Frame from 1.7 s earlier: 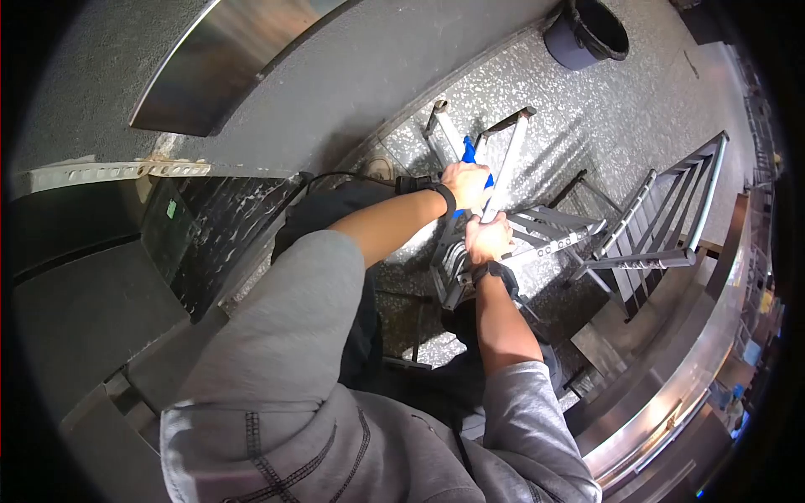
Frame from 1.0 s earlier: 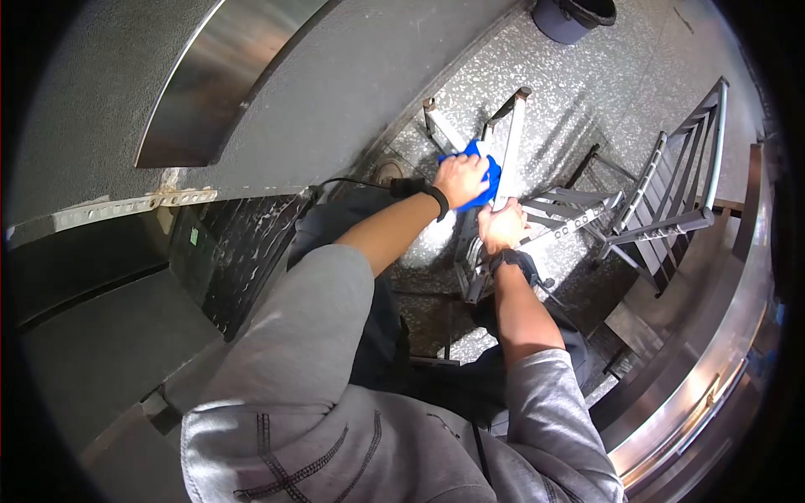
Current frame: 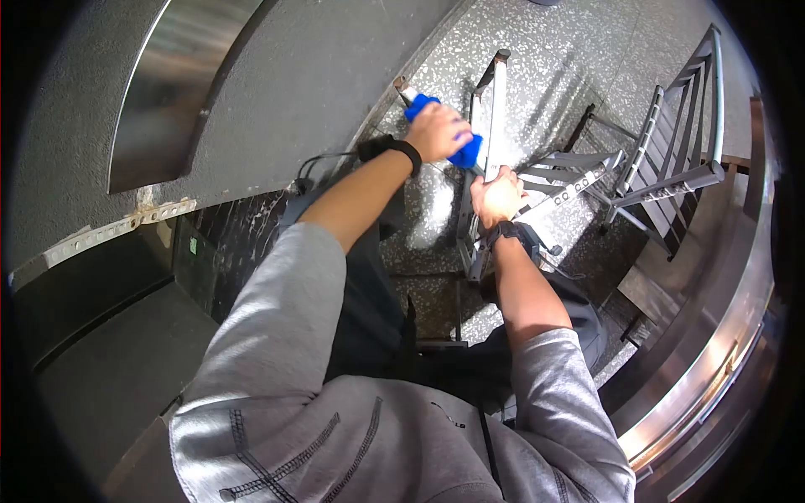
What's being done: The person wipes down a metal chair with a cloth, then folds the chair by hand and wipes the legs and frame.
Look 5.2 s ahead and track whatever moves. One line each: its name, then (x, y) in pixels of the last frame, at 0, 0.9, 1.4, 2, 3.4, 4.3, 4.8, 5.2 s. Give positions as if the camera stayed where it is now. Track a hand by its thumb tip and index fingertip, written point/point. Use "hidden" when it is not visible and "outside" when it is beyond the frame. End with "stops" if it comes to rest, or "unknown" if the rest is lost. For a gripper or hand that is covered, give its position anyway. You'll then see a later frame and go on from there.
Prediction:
blue cloth: (445, 132) (419, 160) (402, 167) (398, 168) (414, 174) (422, 175) (419, 170) (414, 179)
metal folding chair: (509, 190) (502, 171) (489, 173) (489, 176) (476, 183) stops
left hand: (468, 138)/(465, 132) (446, 157)/(422, 149) (424, 162)/(410, 155) (427, 167)/(409, 158) (445, 191)/(440, 178) (450, 189)/(444, 177) (452, 196)/(448, 183) (422, 175)/(409, 163)
right hand: (481, 181)/(499, 175) (475, 182)/(493, 160) (457, 190)/(471, 165) (453, 189)/(491, 157) (569, 183)/(565, 173) (558, 178)/(553, 173) (561, 178)/(555, 175) (569, 172)/(563, 171)

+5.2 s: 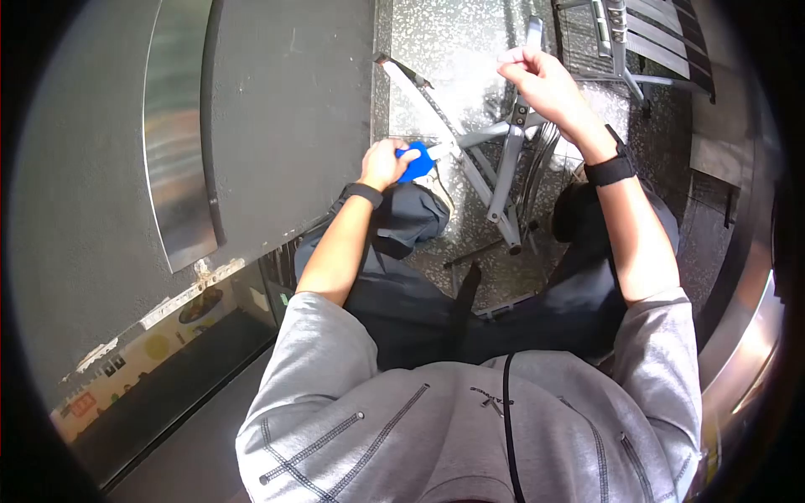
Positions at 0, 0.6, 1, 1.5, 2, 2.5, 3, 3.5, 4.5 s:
blue cloth: (414, 161) (466, 133) (466, 133) (491, 134) (489, 126) (475, 137) (486, 130) (449, 58) (472, 135)
left hand: (417, 154)/(403, 150) (494, 138)/(487, 133) (485, 138)/(480, 124) (489, 151)/(496, 118) (500, 136)/(491, 112) (469, 146)/(458, 120) (496, 135)/(494, 115) (463, 74)/(446, 75) (385, 103)/(377, 92)
right hand: (503, 68)/(505, 71) (544, 70)/(543, 70) (554, 63)/(550, 66) (551, 61)/(546, 61) (541, 69)/(539, 72) (537, 64)/(534, 66) (542, 71)/(542, 74) (479, 88)/(486, 30) (478, 132)/(474, 110)

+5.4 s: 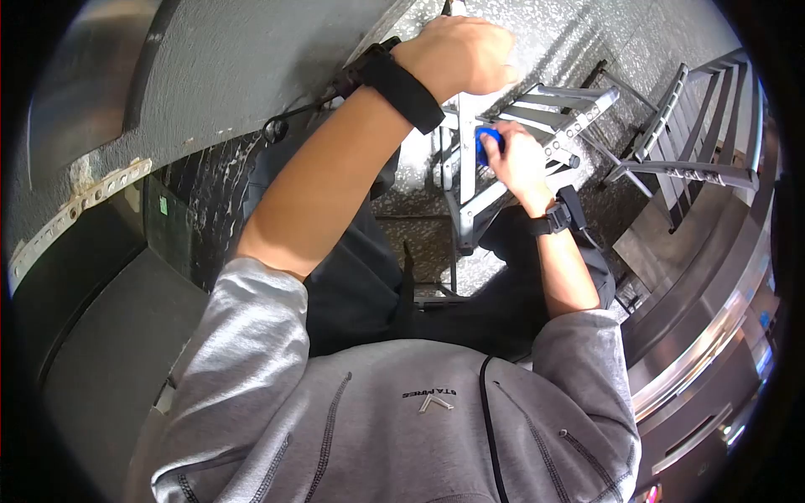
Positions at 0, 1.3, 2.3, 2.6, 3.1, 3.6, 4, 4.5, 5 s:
blue cloth: (488, 143) (490, 139) (600, 142) (560, 170) (498, 180) (501, 173) (474, 145) (466, 139) (476, 148)
left hand: (513, 70)/(496, 43) (524, 99)/(511, 80) (586, 140)/(607, 113) (528, 133)/(541, 106) (530, 115)/(526, 87) (534, 112)/(527, 83) (538, 107)/(534, 81) (537, 108)/(524, 88) (515, 104)/(514, 87)
right hand: (488, 134)/(496, 131) (491, 130)/(496, 125) (617, 146)/(610, 120) (562, 170)/(574, 156) (505, 190)/(510, 180) (506, 172)/(514, 166) (478, 151)/(481, 137) (481, 137)/(487, 125) (489, 151)/(492, 141)

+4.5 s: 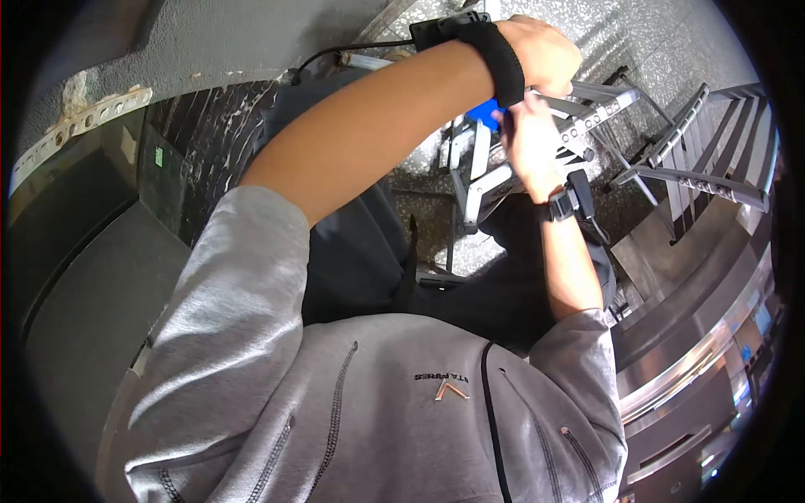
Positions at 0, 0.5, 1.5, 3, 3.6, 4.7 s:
blue cloth: (485, 113) (495, 124) (601, 139) (571, 131) (509, 128) (505, 66)
metal folding chair: (518, 123) (518, 123) (504, 100) (566, 107) stops
left hand: (565, 91)/(554, 69) (542, 84)/(543, 68) (489, 94)/(478, 66) (574, 108)/(571, 89) (518, 130)/(524, 110) (522, 54)/(506, 30)
right hand: (501, 113)/(509, 102) (507, 129)/(512, 119) (610, 147)/(616, 128) (627, 129)/(596, 110) (625, 112)/(601, 112) (643, 113)/(625, 102)

